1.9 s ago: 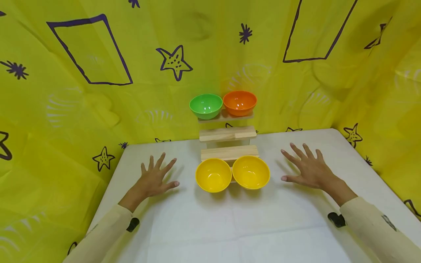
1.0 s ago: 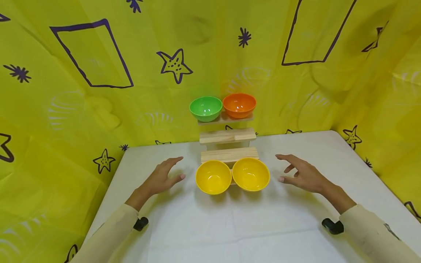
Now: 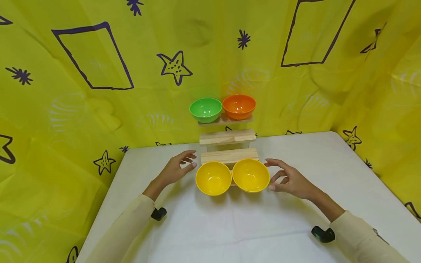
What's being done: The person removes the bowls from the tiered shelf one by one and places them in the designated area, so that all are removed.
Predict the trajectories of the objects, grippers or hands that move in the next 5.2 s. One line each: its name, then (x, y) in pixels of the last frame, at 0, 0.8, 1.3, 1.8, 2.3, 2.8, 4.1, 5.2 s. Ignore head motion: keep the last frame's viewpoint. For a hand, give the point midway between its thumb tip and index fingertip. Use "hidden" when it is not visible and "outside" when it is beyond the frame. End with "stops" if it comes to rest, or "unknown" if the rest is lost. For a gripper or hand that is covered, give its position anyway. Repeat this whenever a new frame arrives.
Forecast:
yellow plastic bowl: (251, 175) (251, 175) (251, 175) (251, 175) (251, 175) (251, 176) (253, 174) (261, 180)
right hand: (271, 174) (268, 176) (267, 177) (267, 177) (263, 176) (259, 176) (261, 176) (269, 180)

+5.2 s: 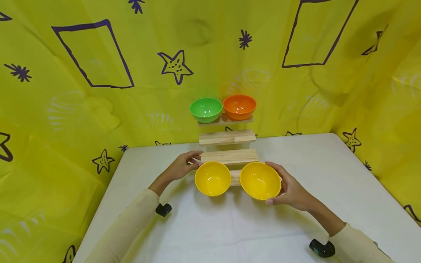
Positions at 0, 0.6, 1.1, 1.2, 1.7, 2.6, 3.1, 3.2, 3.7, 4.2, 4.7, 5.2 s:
yellow plastic bowl: (261, 181) (262, 188) (257, 196) (255, 199) (251, 205) (236, 222) (228, 231) (226, 232) (216, 237) (209, 237) (199, 237) (189, 236)
right hand: (268, 181) (270, 188) (267, 196) (265, 198) (260, 204) (245, 219) (238, 228) (236, 228) (224, 233) (217, 232) (207, 233) (196, 233)

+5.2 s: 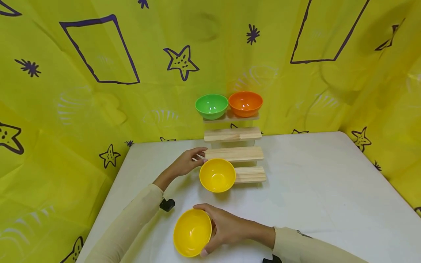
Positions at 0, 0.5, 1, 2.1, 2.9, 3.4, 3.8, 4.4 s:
right hand: (200, 229) (193, 230) (194, 231) (203, 224) (220, 222) (240, 191) (241, 181) (234, 177)

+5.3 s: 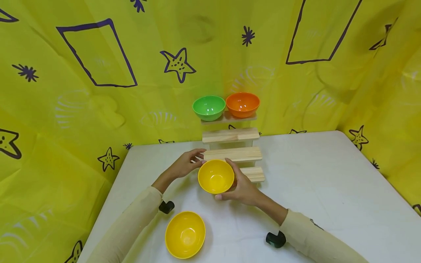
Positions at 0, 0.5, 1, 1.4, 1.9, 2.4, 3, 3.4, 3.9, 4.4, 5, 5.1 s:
yellow plastic bowl: (216, 177) (216, 176) (220, 177) (224, 178) (228, 182) (230, 184) (233, 184) (235, 185) (236, 190) (236, 197) (233, 208) (232, 212)
right hand: (223, 176) (223, 176) (225, 177) (230, 178) (234, 182) (237, 184) (240, 185) (242, 185) (243, 190) (243, 196) (241, 206) (240, 209)

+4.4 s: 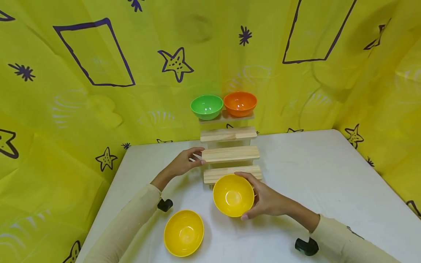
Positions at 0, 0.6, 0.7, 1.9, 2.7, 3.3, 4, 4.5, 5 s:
yellow plastic bowl: (234, 195) (231, 206) (230, 210) (224, 224) stops
right hand: (241, 194) (239, 204) (238, 207) (231, 220) (232, 223) (233, 221) (246, 189) (258, 149) (263, 119)

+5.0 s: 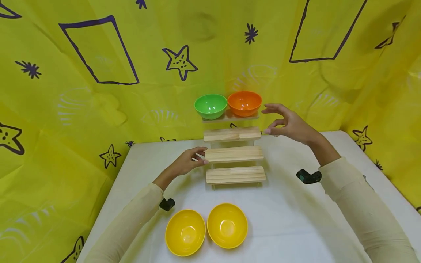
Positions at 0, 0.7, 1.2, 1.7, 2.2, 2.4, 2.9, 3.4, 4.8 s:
orange plastic bowl: (245, 104) (245, 104) (245, 104) (245, 104) (245, 103) (245, 103) (249, 103) (251, 107) (263, 128)
right hand: (268, 119) (263, 99) (259, 97) (255, 100) (253, 101) (254, 101) (257, 101) (260, 105) (273, 128)

